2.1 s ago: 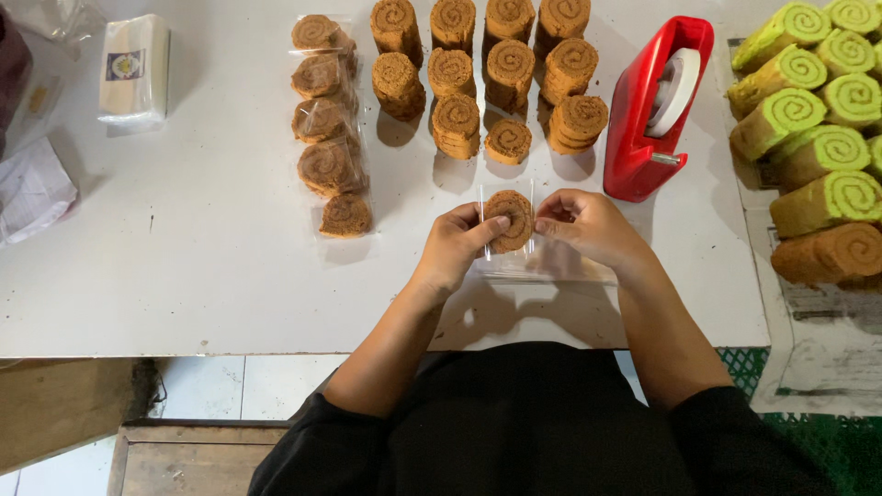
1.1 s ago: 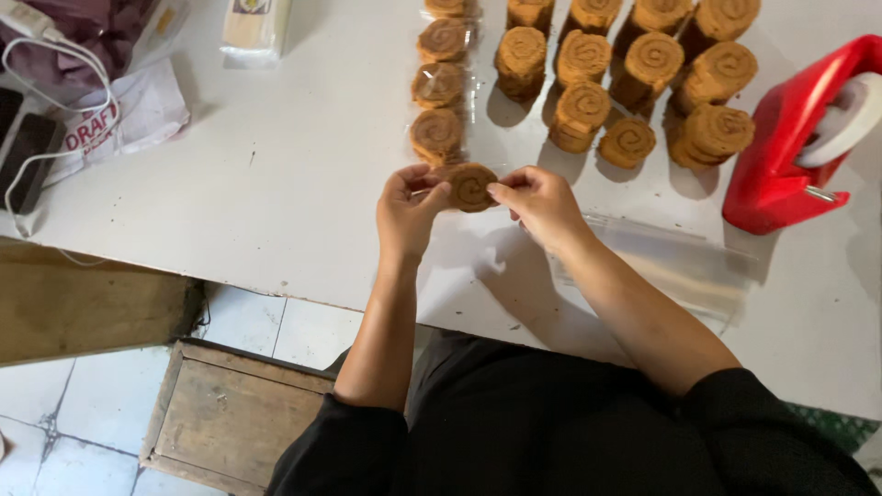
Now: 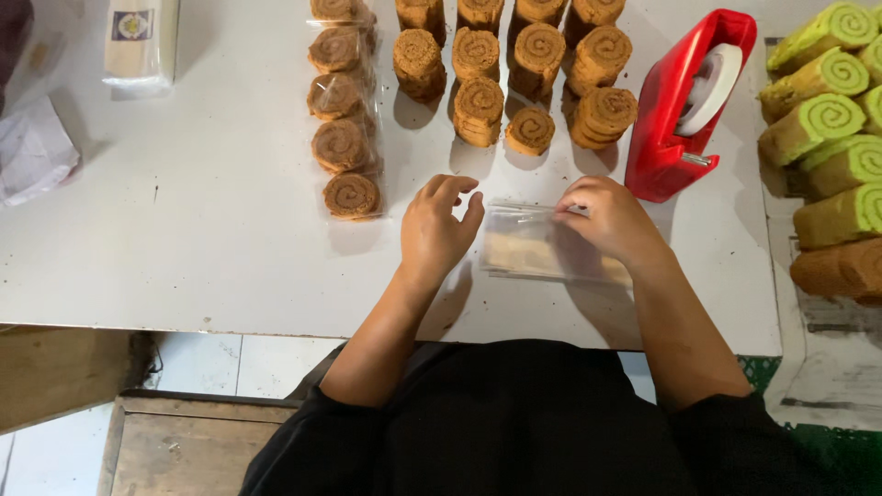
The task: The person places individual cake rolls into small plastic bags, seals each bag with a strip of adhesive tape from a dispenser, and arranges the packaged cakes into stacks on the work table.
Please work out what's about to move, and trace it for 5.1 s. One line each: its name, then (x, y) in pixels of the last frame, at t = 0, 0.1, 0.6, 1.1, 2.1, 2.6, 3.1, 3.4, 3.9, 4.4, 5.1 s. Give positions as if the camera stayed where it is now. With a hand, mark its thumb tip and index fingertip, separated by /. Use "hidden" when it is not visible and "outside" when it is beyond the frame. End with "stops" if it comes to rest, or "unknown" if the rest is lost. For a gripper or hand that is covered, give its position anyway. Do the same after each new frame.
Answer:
brown spiral cake roll slice: (531, 128) (531, 128) (531, 128) (528, 126) (507, 208) (500, 219) (511, 232) (505, 232) (510, 236) (504, 223) (502, 220)
small clear plastic bag: (540, 234) (544, 231) (521, 182) (445, 182) (501, 237) (500, 240) (511, 242) (506, 241) (509, 245) (504, 233) (502, 223)
left hand: (474, 197)/(473, 188) (481, 199)/(478, 190) (499, 205)/(511, 196) (458, 205)/(471, 191) (486, 227)/(502, 193) (471, 220)/(504, 192) (500, 227)/(510, 213) (497, 225)/(513, 213) (479, 209)/(521, 216) (497, 219)/(504, 206) (498, 224)/(508, 193)
right hand: (560, 221)/(563, 213) (562, 217)/(567, 213) (550, 141)/(557, 135) (513, 151)/(537, 101) (510, 234)/(507, 172) (499, 244)/(496, 187) (539, 165)/(519, 169) (523, 231)/(520, 221) (540, 240)/(523, 238) (549, 252)/(523, 254) (521, 244)/(523, 243)

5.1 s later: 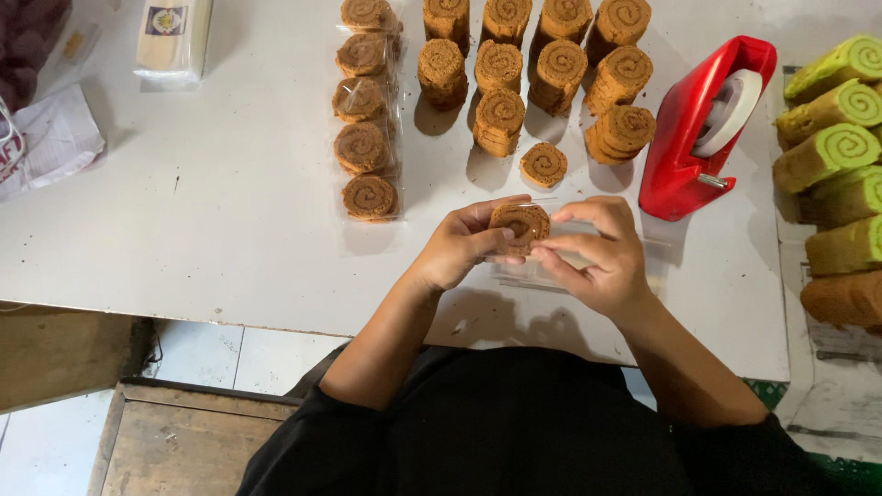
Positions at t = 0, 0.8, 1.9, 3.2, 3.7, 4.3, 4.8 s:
brown spiral cake roll slice: (520, 229) (522, 235) (527, 228) (522, 228) (531, 228) (567, 231) (567, 230)
small clear plastic bag: (520, 231) (522, 235) (527, 225) (523, 225) (531, 225) (568, 229) (567, 227)
strip of clear adhesive tape: hidden hidden hidden hidden hidden (709, 171) (710, 199)
left hand: (514, 233)/(525, 203) (515, 244)/(531, 211) (520, 222)/(510, 197) (527, 228)/(516, 203) (540, 232)/(530, 208) (583, 234)/(572, 209) (581, 232)/(573, 207)
right hand: (539, 253)/(540, 252) (536, 241)/(555, 238) (533, 248)/(545, 214) (553, 225)/(542, 227) (549, 232)/(553, 220) (716, 171)/(722, 173) (698, 204)/(700, 210)

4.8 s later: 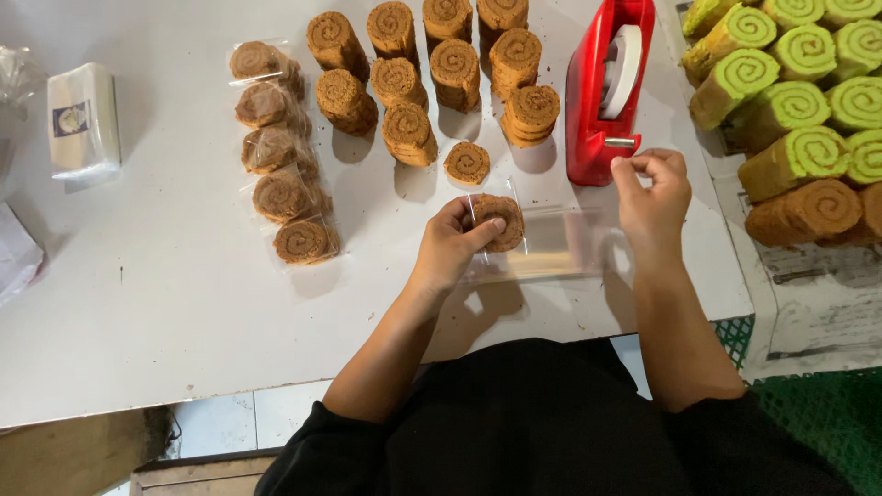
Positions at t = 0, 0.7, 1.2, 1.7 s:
brown spiral cake roll slice: (495, 223) (484, 232) (479, 232) (476, 233)
small clear plastic bag: (495, 220) (483, 228) (479, 229) (475, 229)
strip of clear adhesive tape: (624, 157) (509, 233) (498, 228) hidden
left hand: (507, 223)/(496, 199) (492, 231)/(477, 210) (485, 236)/(468, 214) (484, 235)/(473, 212)
right hand: (614, 165)/(619, 170) (513, 235)/(522, 239) (506, 231)/(516, 235) (499, 231)/(511, 209)

